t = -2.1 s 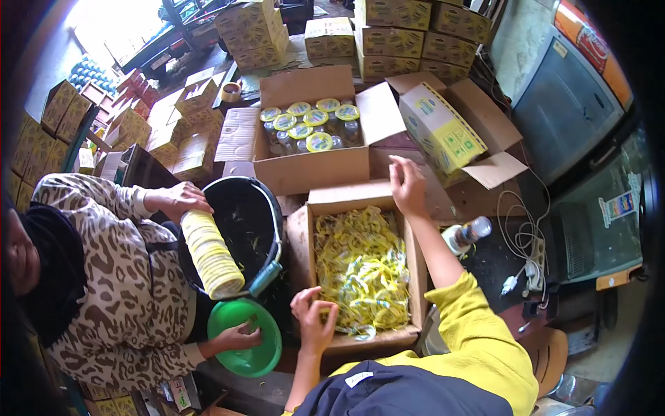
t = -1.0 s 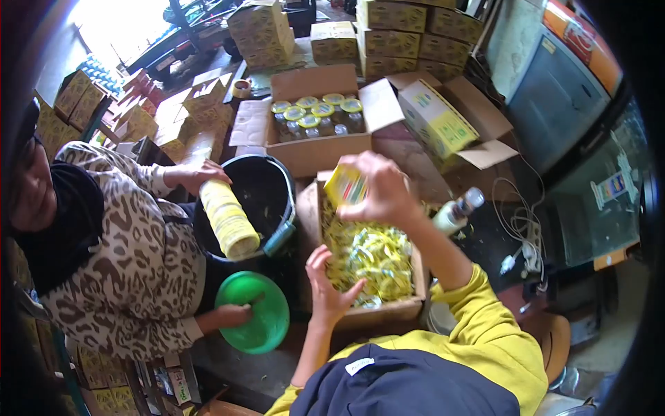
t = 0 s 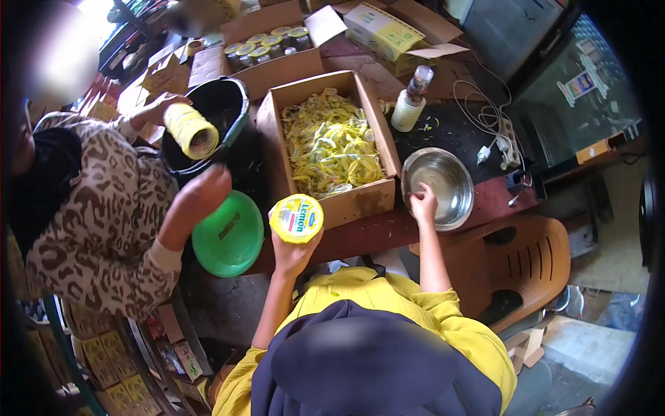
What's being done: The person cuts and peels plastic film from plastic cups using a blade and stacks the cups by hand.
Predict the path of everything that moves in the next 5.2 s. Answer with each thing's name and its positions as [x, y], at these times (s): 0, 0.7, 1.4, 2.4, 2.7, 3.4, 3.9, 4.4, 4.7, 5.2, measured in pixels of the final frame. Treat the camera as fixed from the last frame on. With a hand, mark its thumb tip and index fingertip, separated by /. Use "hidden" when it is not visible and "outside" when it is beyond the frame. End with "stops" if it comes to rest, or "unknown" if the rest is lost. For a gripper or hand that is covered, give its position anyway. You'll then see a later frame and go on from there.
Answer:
clear plastic cup with yellow lemon film lid: [297, 219] [325, 179] [322, 150] [309, 133] [314, 142] [314, 144] [314, 145] [312, 147] [303, 148] [268, 139]
small flat metal blade: hidden [336, 169] [323, 147] [336, 127] [323, 136] [314, 143] [314, 144] [313, 146] [330, 129] [372, 135]
left hand: [320, 230]/[295, 208] [356, 188]/[315, 155] [353, 171]/[315, 136] [333, 165]/[315, 119] [329, 178]/[313, 124] [332, 182]/[312, 122] [332, 182]/[314, 122] [330, 182]/[313, 127] [324, 182]/[306, 128] [298, 157]/[265, 126]
right hand: [409, 193]/[419, 182] [373, 184]/[350, 166] [357, 165]/[337, 146] [375, 131]/[348, 119] [358, 139]/[325, 133] [354, 144]/[321, 139] [351, 140]/[324, 139] [346, 140]/[326, 139] [362, 122]/[340, 123] [395, 138]/[381, 127]

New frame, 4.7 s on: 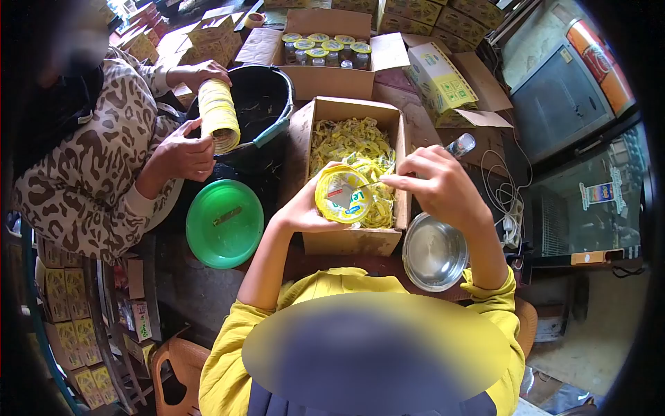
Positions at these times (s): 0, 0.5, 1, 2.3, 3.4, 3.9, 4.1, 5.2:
clear plastic cup with yellow lemon film lid: [343, 196] [308, 168] [286, 98] [251, 69] [255, 82] [257, 87] stops
small flat metal blade: [375, 183] [407, 197] [412, 202] [434, 214] [441, 224] [441, 224] [440, 223] [442, 231]
left hand: [346, 229]/[347, 166] [328, 192]/[305, 145] [283, 78]/[285, 73] [231, 82]/[242, 62] [242, 85]/[249, 71] [236, 88]/[247, 72] [234, 88]/[246, 74] [234, 92]/[247, 78]
right hand: [408, 189]/[388, 182] [426, 207]/[418, 193] [429, 210]/[424, 199] [446, 225]/[445, 213] [451, 238]/[450, 226] [451, 236]/[451, 224] [451, 234]/[451, 222] [448, 242]/[452, 229]

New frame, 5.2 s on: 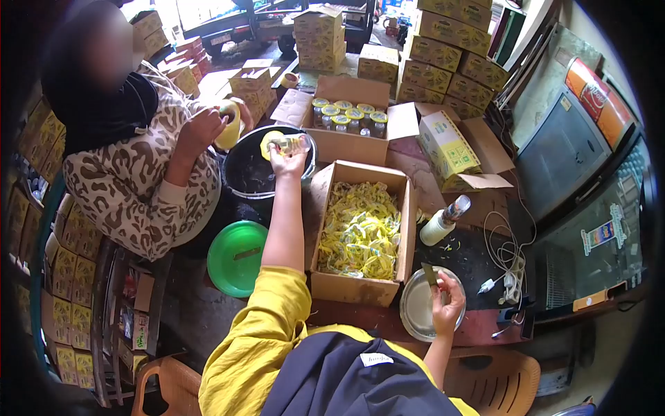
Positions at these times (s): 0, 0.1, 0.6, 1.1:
clear plastic cup with yellow lemon film lid: [285, 146] [285, 150] [331, 165] [369, 224]
small flat metal blade: [430, 276] [431, 277] [448, 270] [428, 236]
left hand: [269, 146]/[280, 136] [272, 146]/[281, 137] [333, 159]/[326, 148] [369, 243]/[361, 212]
right hand: [435, 286]/[439, 273] [435, 287]/[440, 275] [440, 288]/[451, 274] [427, 249]/[438, 231]

